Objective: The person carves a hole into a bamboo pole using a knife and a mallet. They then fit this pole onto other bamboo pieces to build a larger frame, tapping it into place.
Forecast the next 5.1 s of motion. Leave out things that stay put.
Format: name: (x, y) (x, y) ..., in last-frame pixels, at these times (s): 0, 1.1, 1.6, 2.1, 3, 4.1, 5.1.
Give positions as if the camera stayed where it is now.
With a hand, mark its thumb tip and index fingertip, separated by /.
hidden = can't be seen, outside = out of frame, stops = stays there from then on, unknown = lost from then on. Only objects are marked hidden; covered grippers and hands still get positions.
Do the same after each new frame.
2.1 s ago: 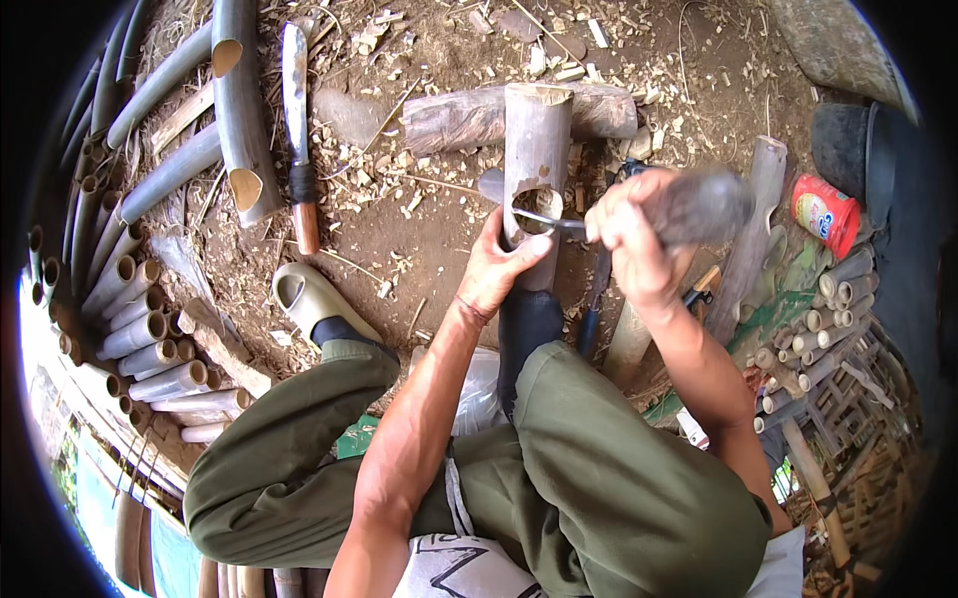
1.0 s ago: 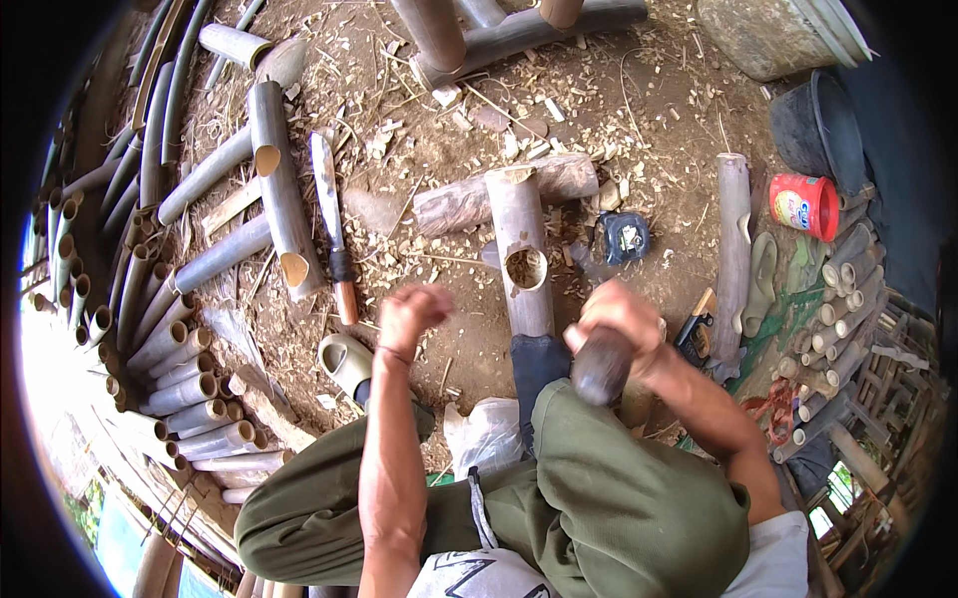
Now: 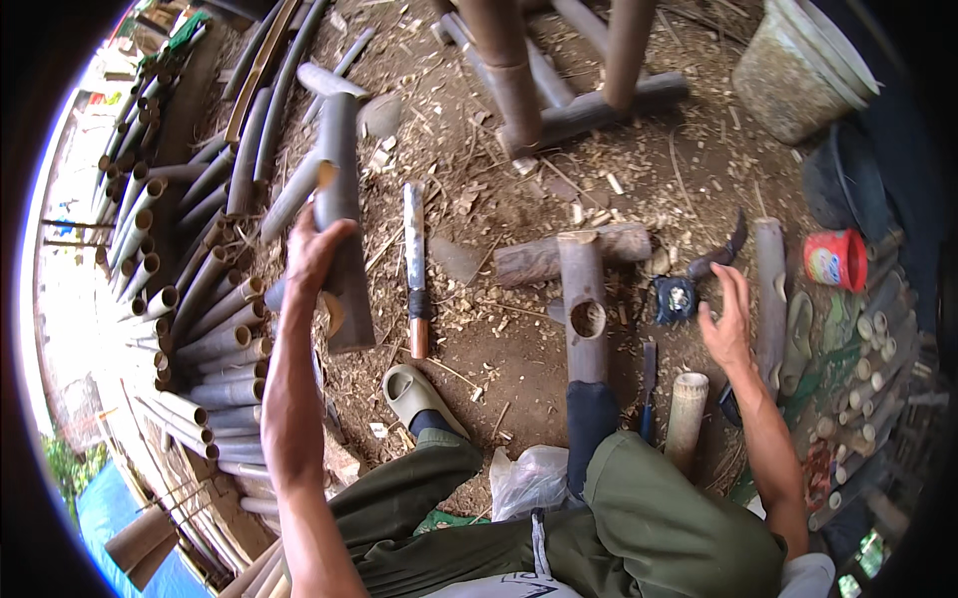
curved carving knife with dark wooden handle: (720, 254) hidden hidden hidden hidden (709, 255) (648, 353)
notched bamboo frame piece with two rungs: (335, 224) (768, 334) (790, 365) (813, 372) (791, 321) (340, 284) (354, 268)
left hand: (350, 221)/(332, 205) (847, 417)/(737, 239) (757, 560)/(700, 279) (687, 535)/(693, 341) (692, 455)/(696, 398) (324, 313)/(330, 290) (612, 348)/(633, 347)
right hand: (709, 305)/(717, 264) (598, 368)/(615, 263) (597, 345)/(605, 270) unknown

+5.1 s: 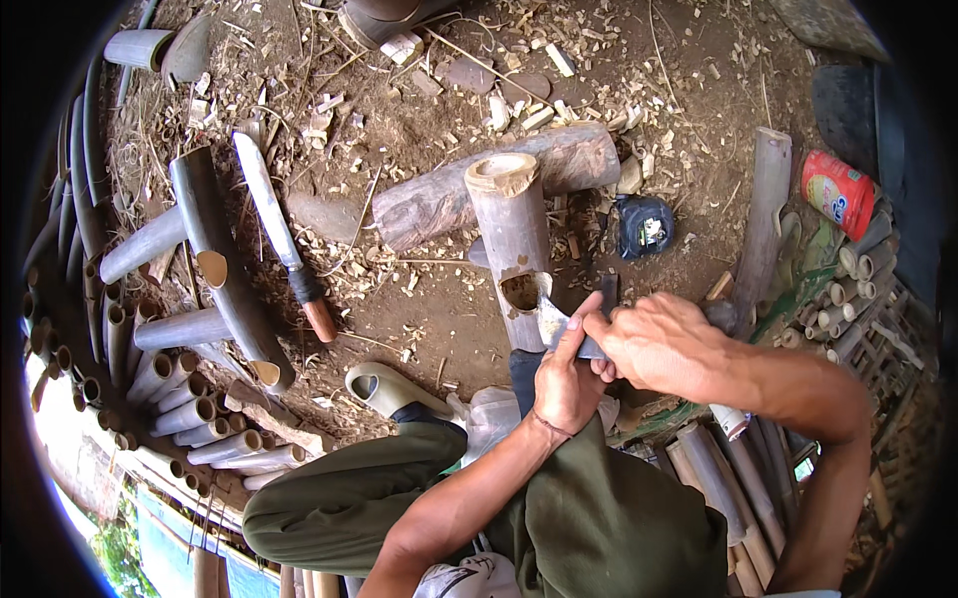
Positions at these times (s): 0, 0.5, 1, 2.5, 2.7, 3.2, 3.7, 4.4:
curved carving knife with dark wooden handle: (621, 338) (624, 341) (555, 372) (597, 259) (587, 254) (480, 381) (511, 378) (485, 375)
left hand: (572, 315)/(598, 299) (575, 316)/(610, 302) (542, 329)/(548, 356) (508, 283)/(549, 268) (517, 314)/(573, 308) (428, 408)/(433, 380) (503, 411)/(499, 375) (446, 403)/(452, 370)
right hand: (615, 359)/(606, 326) (619, 356)/(620, 326) (544, 386)/(549, 340) (552, 311)/(560, 309) (549, 297)/(566, 289) (511, 361)/(481, 351) (519, 355)/(515, 353) (507, 358)/(488, 357)

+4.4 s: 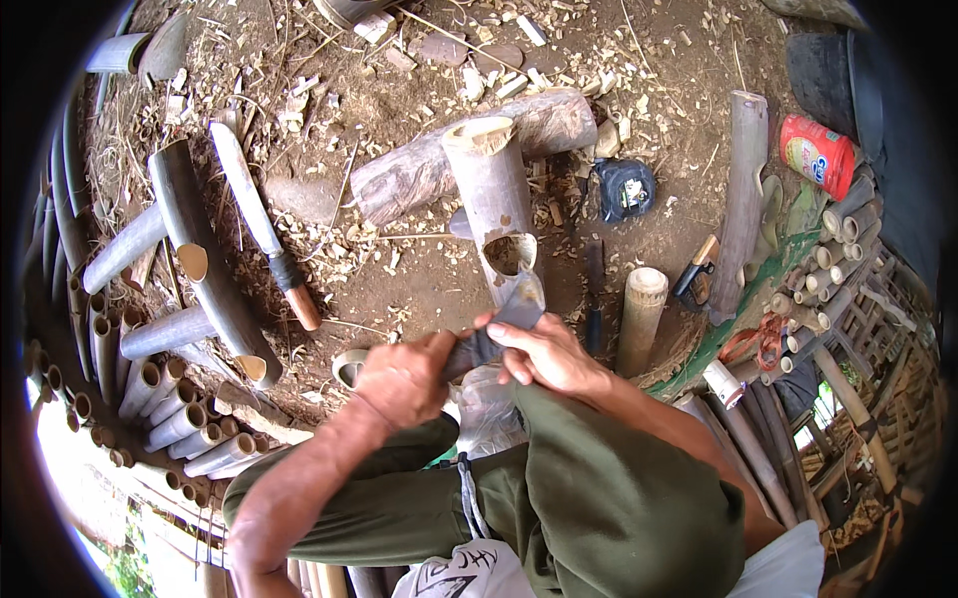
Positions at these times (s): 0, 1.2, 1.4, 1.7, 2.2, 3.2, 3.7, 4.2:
curved carving knife with dark wooden handle: (476, 348) (610, 333) (617, 302) (611, 289) (565, 340) (541, 341) (710, 184) hidden
notched bamboo frame piece with two rungs: (198, 274) (198, 274) (198, 274) (198, 274) (198, 274) (198, 274) (201, 284) (172, 376)
left hand: (438, 381)/(442, 346) (617, 400)/(603, 321) (583, 306)/(608, 308) (555, 282)/(587, 288) (567, 405)/(499, 306) (550, 385)/(527, 358) (243, 276)/(177, 285) (184, 370)/(148, 302)
right hand: (497, 328)/(477, 329) (589, 355)/(585, 297) (621, 317)/(604, 278) (599, 305)/(597, 296) (555, 341)/(541, 326) (532, 332)/(532, 322) (691, 156)/(713, 160) (683, 302)/(702, 240)

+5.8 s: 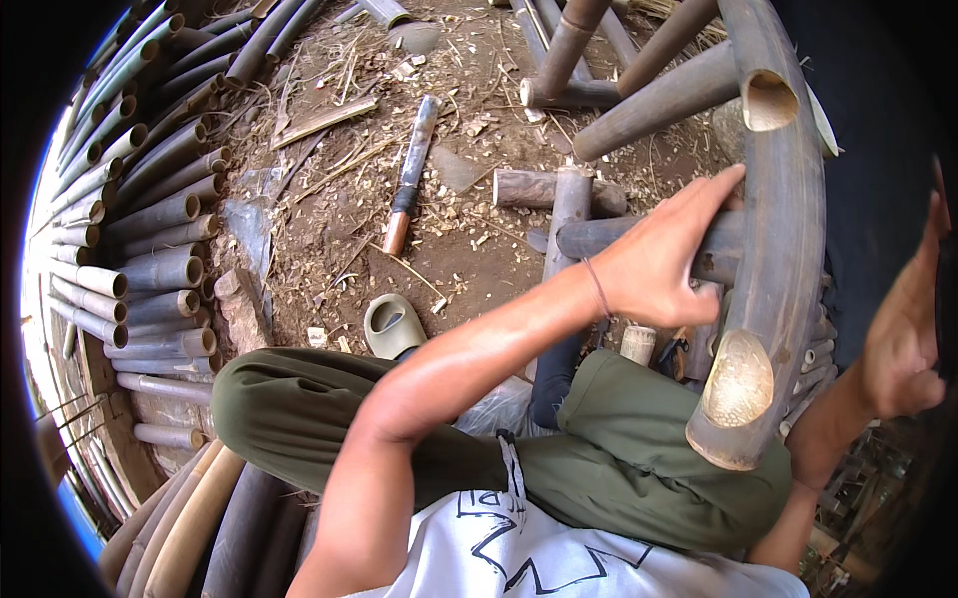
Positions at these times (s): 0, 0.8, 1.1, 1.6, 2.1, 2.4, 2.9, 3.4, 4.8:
curved carving knife with dark wooden handle: hidden hidden hidden hidden (673, 283) (672, 279) (635, 285) (618, 289) (613, 250)
notched bamboo frame piece with two rungs: (772, 232) (768, 215) (773, 220) (782, 198) (469, 137) (347, 166) (369, 153) stops
left hand: (711, 288)/(730, 162) (722, 306)/(740, 230) (716, 301)/(730, 229) (758, 262)/(762, 200) (456, 170)/(457, 143) (324, 199)/(332, 175) (600, 291)/(607, 305) (592, 277)/(603, 286) (597, 243)/(613, 258)

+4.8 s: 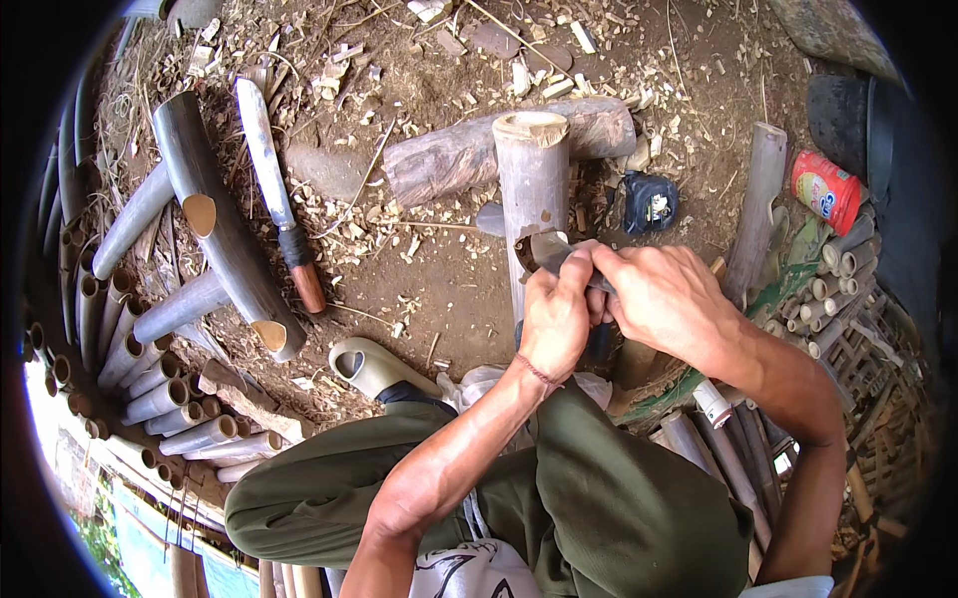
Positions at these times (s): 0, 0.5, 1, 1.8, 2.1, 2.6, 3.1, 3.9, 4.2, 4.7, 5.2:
curved carving knife with dark wooden handle: (606, 277) (599, 210) (553, 342) (499, 345) (537, 349) (513, 323) (544, 254) (556, 332) (626, 348) (637, 295) (558, 329)
left hand: (580, 250)/(608, 267) (513, 246)/(559, 245) (502, 403)/(497, 343) (455, 397)/(463, 345) (523, 402)/(515, 359) (501, 380)/(485, 353) (495, 243)/(489, 246) (567, 371)/(544, 354) (621, 404)/(615, 330) (576, 278)/(603, 266) (542, 285)/(532, 318)
right hand: (619, 294)/(609, 269) (564, 261)/(569, 253) (567, 311)/(538, 316) (526, 317)/(502, 321) (541, 313)/(535, 333) (501, 321)/(499, 334) (568, 247)/(536, 239) (548, 307)/(555, 311) (596, 379)/(605, 325) (620, 321)/(610, 293) (547, 343)/(549, 305)

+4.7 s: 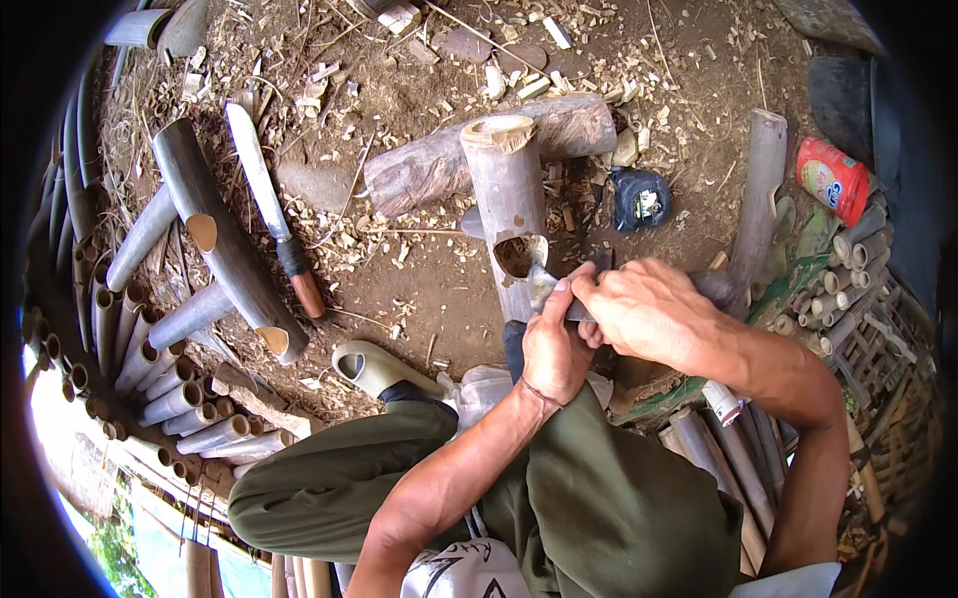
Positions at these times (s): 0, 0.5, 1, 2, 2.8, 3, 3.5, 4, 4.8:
curved carving knife with dark wooden handle: (621, 296) (543, 331) (574, 299) (640, 315) (646, 243) (655, 251) (654, 231) (572, 361) (584, 348)
left hand: (560, 279)/(590, 266) (527, 287)/(521, 319) (556, 264)/(561, 316) (618, 376)/(599, 331) (558, 272)/(507, 229) (555, 270)/(508, 229) (552, 273)/(512, 229) (549, 278)/(521, 231) (544, 288)/(513, 228)
right hand: (604, 323)/(594, 293) (534, 344)/(536, 306) (568, 314)/(569, 277) (677, 307)/(688, 276) (615, 237)/(625, 224) (626, 241)/(632, 234) (663, 200)/(655, 211) (560, 391)/(552, 380) (569, 380)/(562, 370)

